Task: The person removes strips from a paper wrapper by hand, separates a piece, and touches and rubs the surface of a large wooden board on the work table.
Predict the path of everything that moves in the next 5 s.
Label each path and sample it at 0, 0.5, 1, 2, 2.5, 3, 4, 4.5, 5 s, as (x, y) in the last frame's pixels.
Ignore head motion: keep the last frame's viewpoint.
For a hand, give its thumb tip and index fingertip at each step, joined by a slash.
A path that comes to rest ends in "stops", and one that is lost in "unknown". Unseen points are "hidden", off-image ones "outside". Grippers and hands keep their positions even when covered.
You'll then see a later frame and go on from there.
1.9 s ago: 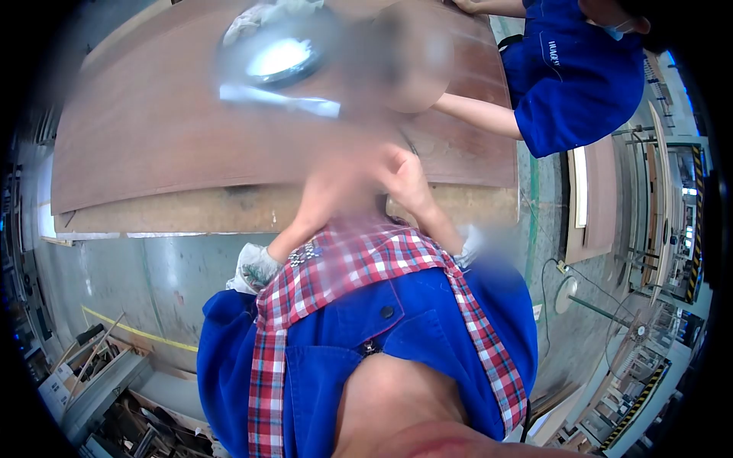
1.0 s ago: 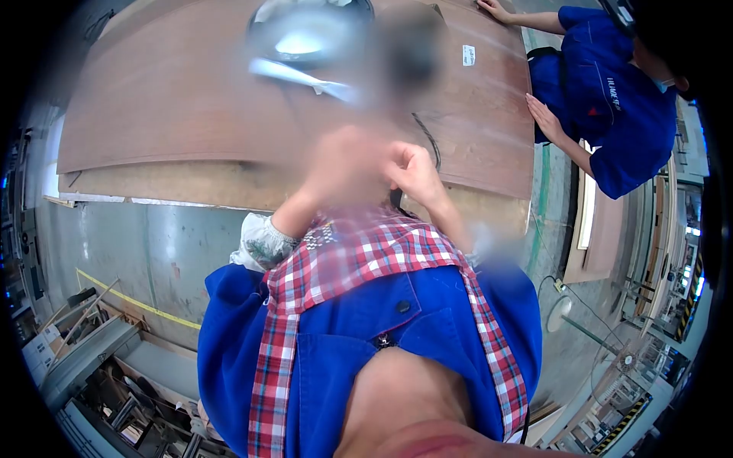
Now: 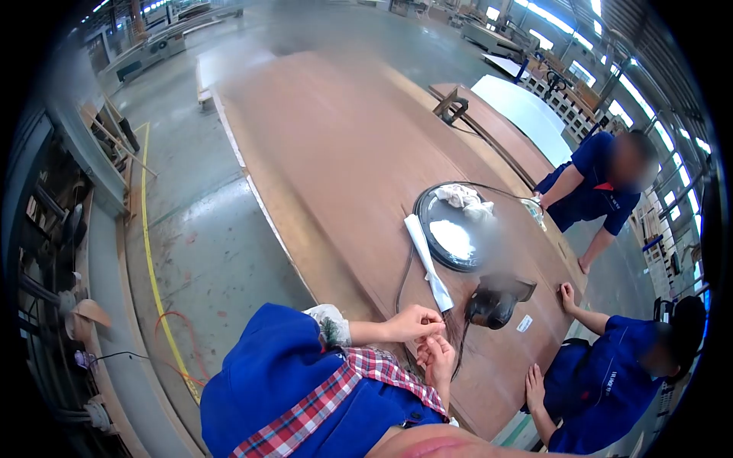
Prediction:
left hand: (442, 326)/(441, 331) (436, 322)/(434, 328) (425, 305)/(425, 314) (436, 323)/(436, 319) (435, 317)/(432, 318) (438, 315)/(435, 316) (446, 328)/(441, 331) (445, 329)/(442, 333) (438, 322)/(433, 325)
right hand: (429, 339)/(425, 341) (418, 341)/(414, 345) (417, 342)/(412, 343) (423, 342)/(419, 343) (424, 342)/(420, 344) (427, 344)/(423, 345) (452, 326)/(449, 321) (457, 328)/(451, 326) (468, 330)/(461, 329)

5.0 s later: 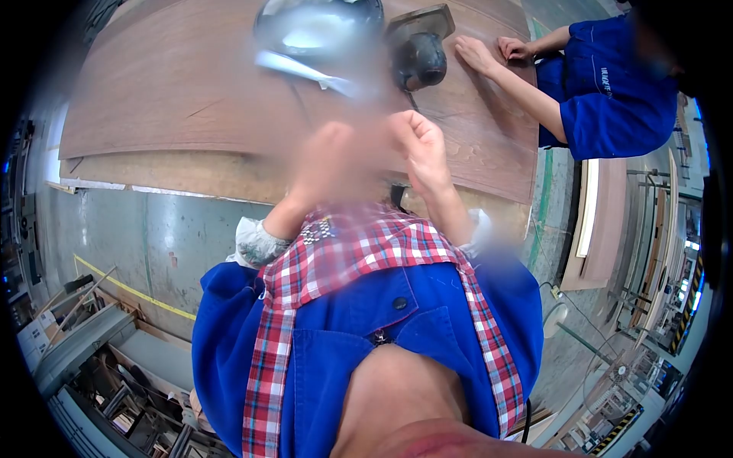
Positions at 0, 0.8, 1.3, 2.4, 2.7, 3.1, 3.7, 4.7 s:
left hand: (353, 136)/(354, 143) (359, 165)/(365, 163) (380, 153)/(386, 152) (359, 151)/(368, 157) (358, 150)/(365, 155) (355, 145)/(361, 150) (361, 138)/(371, 140) (386, 166)/(392, 182)
right hand: (397, 119)/(388, 124) (412, 109)/(406, 110) (398, 115)/(393, 118) (395, 123)/(389, 125) (395, 123)/(390, 126) (406, 122)/(399, 124) (415, 118)/(407, 121) (382, 154)/(376, 153)

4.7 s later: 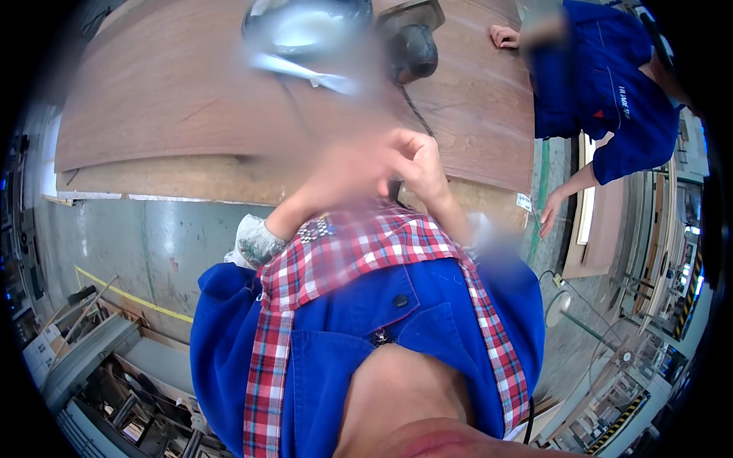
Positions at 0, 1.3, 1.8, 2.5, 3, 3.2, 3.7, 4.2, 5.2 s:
white paper wrapper with veneer strips: (306, 73) (306, 73) (306, 73) (306, 73) (306, 73) (306, 73) (306, 73) (306, 73) (383, 105)
left hand: (384, 162)/(390, 178) (381, 147)/(391, 149) (382, 149)/(389, 156) (364, 164)/(373, 171) (338, 169)/(349, 175) (305, 174)/(320, 182) (288, 174)/(299, 178) (344, 93)/(342, 86) (359, 107)/(364, 107)
right hand: (380, 150)/(373, 149) (396, 131)/(386, 129) (388, 141)/(382, 138) (421, 124)/(418, 124) (404, 127)/(390, 138) (372, 140)/(365, 152) (388, 149)/(384, 158) (423, 149)/(419, 159) (439, 161)/(441, 172)

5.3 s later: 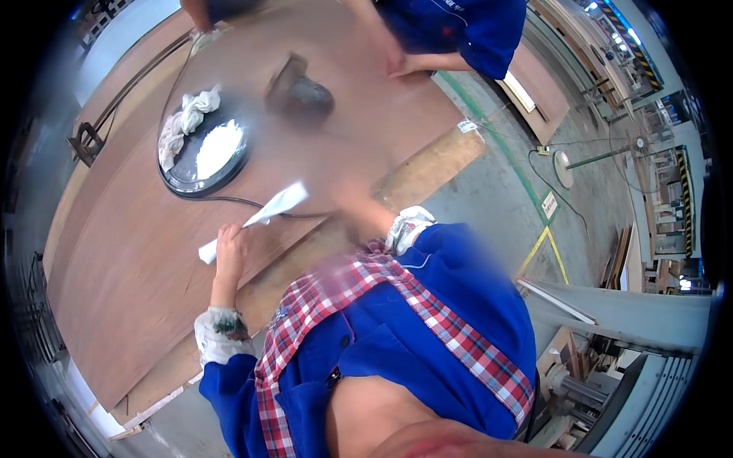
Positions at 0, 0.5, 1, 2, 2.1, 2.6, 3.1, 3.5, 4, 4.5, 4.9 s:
white paper wrapper with veneer strips: (253, 221) (255, 237) (261, 252) (280, 264) stops
left hand: (244, 240)/(247, 231) (250, 253)/(253, 252) (256, 269)/(257, 266) (277, 275)/(274, 275) (278, 273)/(276, 272) (273, 267)/(273, 264) (268, 271)/(266, 268) (268, 270)/(265, 267) (269, 273)/(267, 272) stops
right hand: (326, 187)/(335, 190) (321, 172)/(316, 176) (324, 173)/(318, 177) (382, 194)/(387, 185) (382, 189)/(387, 178) (317, 185)/(311, 180) (334, 168)/(330, 166) (328, 173)/(328, 168) (327, 175)/(325, 169) (327, 189)/(319, 181) (325, 190)/(325, 184)

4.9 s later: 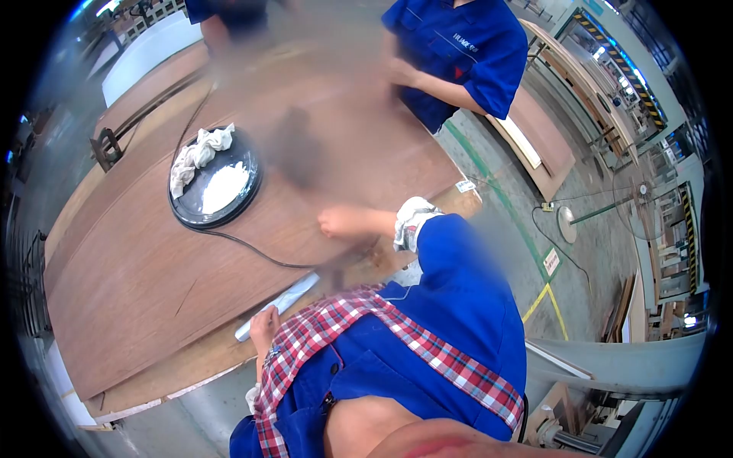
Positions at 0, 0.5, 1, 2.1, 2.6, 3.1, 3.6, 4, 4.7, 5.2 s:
left hand: (275, 311)/(273, 309) (265, 304)/(264, 301) (287, 298)/(289, 294) (277, 301)/(276, 292) (277, 299)/(278, 297) (276, 303)/(275, 301) (278, 305)/(278, 304) (283, 307)/(281, 307) (283, 309)/(281, 303) (281, 329)/(279, 324)
right hand: (332, 239)/(333, 234) (303, 254)/(304, 250) (265, 259)/(262, 263) (317, 219)/(309, 214) (318, 222)/(312, 218) (321, 222)/(315, 218) (322, 224)/(317, 223) (326, 222)/(321, 223) (358, 176)/(355, 177) (381, 124)/(384, 119)

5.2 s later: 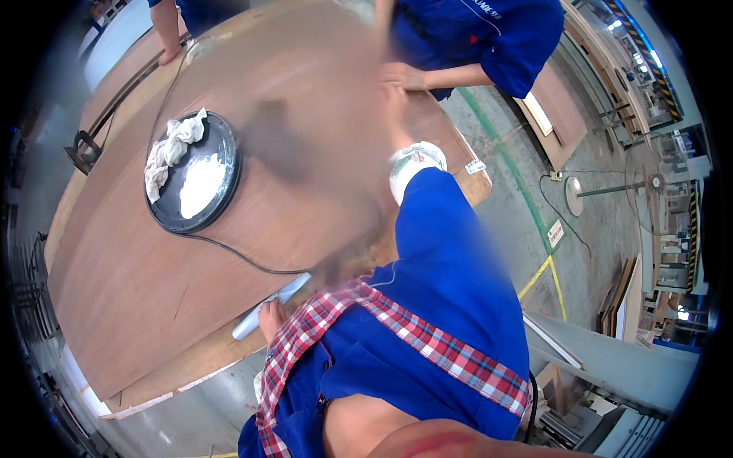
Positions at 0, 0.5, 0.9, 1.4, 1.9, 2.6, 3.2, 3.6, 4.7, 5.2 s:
black corded electric iron: (275, 140) (275, 140) (275, 140) (275, 140) (275, 140) (275, 140) (275, 140) (272, 136) (424, 198) (441, 186)
left hand: (280, 304)/(278, 300) (278, 323)/(274, 313) (277, 326)/(272, 316) (276, 326)/(270, 318) (275, 325)/(270, 317) (277, 316)/(275, 311) (278, 298)/(277, 290) (271, 293)/(272, 287) (262, 270)/(258, 272) (231, 277)/(227, 275)
right hand: (379, 90)/(382, 84) (388, 101)/(388, 97) (392, 103)/(395, 100) (390, 101)/(395, 98) (387, 108)/(390, 105) (382, 147)/(386, 135) (316, 233)/(315, 227) (304, 165)/(320, 137) (425, 202)/(431, 202) (432, 191)/(436, 195)

